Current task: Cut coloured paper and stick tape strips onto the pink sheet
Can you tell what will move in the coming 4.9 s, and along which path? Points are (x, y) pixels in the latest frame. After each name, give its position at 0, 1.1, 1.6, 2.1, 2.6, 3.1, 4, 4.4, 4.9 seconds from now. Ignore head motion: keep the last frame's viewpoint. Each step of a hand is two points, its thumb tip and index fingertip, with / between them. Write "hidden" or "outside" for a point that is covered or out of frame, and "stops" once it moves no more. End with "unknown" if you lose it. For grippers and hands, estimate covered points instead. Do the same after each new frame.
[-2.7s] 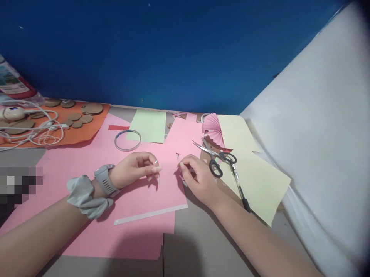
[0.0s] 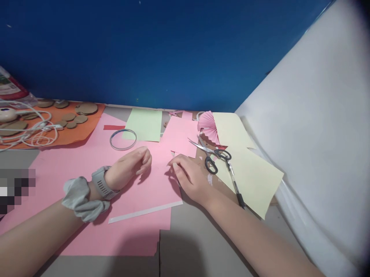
thin roll of white tape: (123, 139) (123, 139) (123, 139) (123, 139) (122, 139) (123, 138) (163, 162) (156, 163) (156, 163)
left hand: (147, 147)/(145, 164) (158, 147)/(160, 157) (165, 160)/(186, 166) (168, 165)/(188, 174) (126, 137)/(122, 140) (132, 144)/(127, 147) (167, 177)/(174, 173) (168, 178)/(168, 169) (165, 178)/(166, 170)
right hand: (175, 165)/(169, 169) (177, 164)/(170, 166) (174, 175)/(168, 163) (170, 178)/(170, 186) (209, 140)/(205, 143) (190, 153)/(188, 159) (175, 174)/(171, 165) (173, 173)/(169, 165) (172, 174)/(169, 164)

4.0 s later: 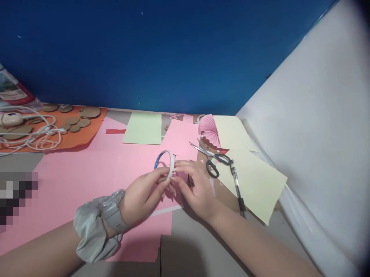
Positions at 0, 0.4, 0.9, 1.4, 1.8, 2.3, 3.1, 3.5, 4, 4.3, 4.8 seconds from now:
thin roll of white tape: (164, 166) (157, 167) (156, 167) (156, 169) (155, 169) (156, 168) (159, 167) (157, 165) (157, 167) (155, 169) (148, 158)
black and clear pen: (238, 189) (238, 189) (238, 189) (238, 189) (238, 189) (238, 189) (238, 189) (239, 191) (251, 184) stops
left hand: (168, 181)/(175, 177) (168, 182)/(169, 173) (166, 182)/(167, 174) (165, 182)/(166, 176) (166, 180)/(166, 176) (167, 182)/(167, 177) (167, 176)/(167, 180) (165, 173)/(166, 176) (167, 178)/(163, 190) (165, 180)/(164, 186) (159, 171)/(160, 167)
right hand: (176, 178)/(172, 169) (174, 177)/(170, 169) (172, 178)/(170, 168) (172, 179)/(170, 170) (172, 178)/(171, 172) (173, 178)/(171, 176) (198, 162)/(195, 160) (241, 190)/(250, 201) (199, 168)/(202, 170) (170, 175)/(172, 179) (177, 172)/(176, 178)

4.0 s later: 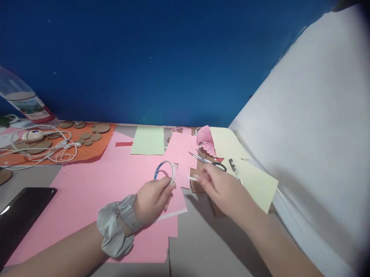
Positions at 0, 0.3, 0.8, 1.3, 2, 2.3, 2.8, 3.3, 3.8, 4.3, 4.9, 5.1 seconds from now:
thin roll of white tape: (165, 174) (163, 176) (156, 167) (152, 154) (141, 152) (136, 150) (151, 158) (152, 160) (154, 163) stops
pink sheet with taped edge: (175, 202) (175, 202) (175, 202) (175, 202) (175, 202) (149, 195) (154, 207) stops
left hand: (173, 184)/(170, 195) (171, 186)/(170, 192) (166, 178)/(166, 175) (157, 171)/(158, 166) (148, 160)/(150, 159) (145, 156)/(147, 155) (156, 171)/(157, 168) (159, 173)/(157, 172) (159, 176)/(156, 177) stops
right hand: (200, 175)/(203, 176) (175, 181)/(177, 185) (182, 179)/(180, 184) (184, 168)/(184, 175) (172, 186)/(167, 169) (165, 233)/(158, 196) (180, 156)/(172, 151) (176, 167)/(176, 170) (176, 170)/(176, 174) (181, 163)/(175, 164) (175, 166)/(172, 164) (174, 166)/(172, 164)

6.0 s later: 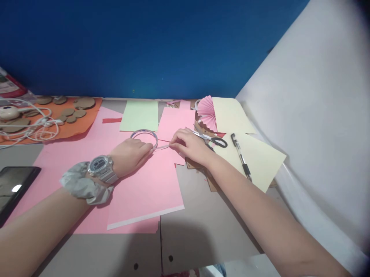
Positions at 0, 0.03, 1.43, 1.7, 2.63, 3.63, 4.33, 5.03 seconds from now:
thin roll of white tape: (144, 142) (144, 142) (143, 142) (141, 142) (133, 147) (130, 148) (123, 151) (116, 153)
left hand: (152, 152)/(148, 153) (152, 152)/(148, 153) (150, 153)/(143, 154) (147, 153)/(140, 155) (134, 159)/(129, 158) (128, 162)/(122, 157) (120, 165)/(114, 160) (116, 166)/(110, 162)

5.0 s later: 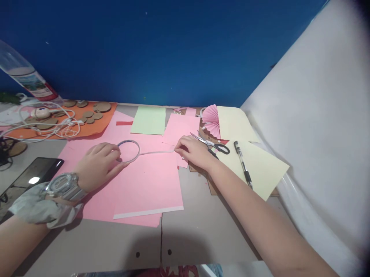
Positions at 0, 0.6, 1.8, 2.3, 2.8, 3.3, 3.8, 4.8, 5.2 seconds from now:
thin roll of white tape: (127, 152) (122, 152) (112, 154) (112, 154) (113, 153) (113, 153) (113, 152) (133, 137) (132, 136)
left hand: (126, 164)/(121, 160) (126, 163)/(120, 160) (123, 160)/(119, 163) (123, 159)/(119, 163) (125, 159)/(118, 163) (124, 158)/(119, 162) (125, 157)/(119, 161) (142, 139)/(142, 141) (141, 139)/(139, 144)
right hand: (179, 149)/(178, 152) (179, 150)/(178, 152) (178, 149)/(178, 153) (177, 149)/(178, 153) (177, 149)/(178, 152) (178, 149)/(178, 152) (178, 149)/(178, 152) (193, 132)/(191, 134) (193, 131)/(191, 133)

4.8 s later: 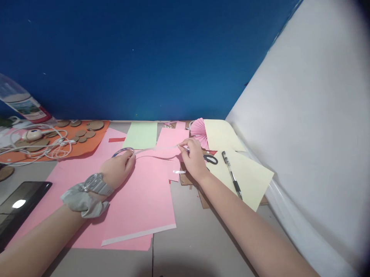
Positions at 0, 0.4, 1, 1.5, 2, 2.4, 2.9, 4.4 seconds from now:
thin roll of white tape: (124, 155) (123, 154) (130, 153) (141, 161) (138, 155) (129, 150) (101, 139) (115, 149)
black-handled scissors: (208, 158) (208, 158) (208, 158) (208, 158) (208, 158) (208, 158) (208, 158) (169, 170)
left hand: (133, 156)/(133, 158) (132, 156)/(131, 161) (138, 163)/(139, 164) (144, 175)/(147, 175) (144, 170)/(146, 168) (137, 162)/(141, 159) (113, 151)/(118, 143) (122, 164)/(129, 159)
right hand: (181, 147)/(179, 148) (181, 146)/(179, 147) (176, 149)/(177, 135) (156, 173)/(153, 165) (158, 169)/(158, 169) (155, 172)/(149, 170) (165, 191)/(172, 189) (173, 164)/(170, 159)

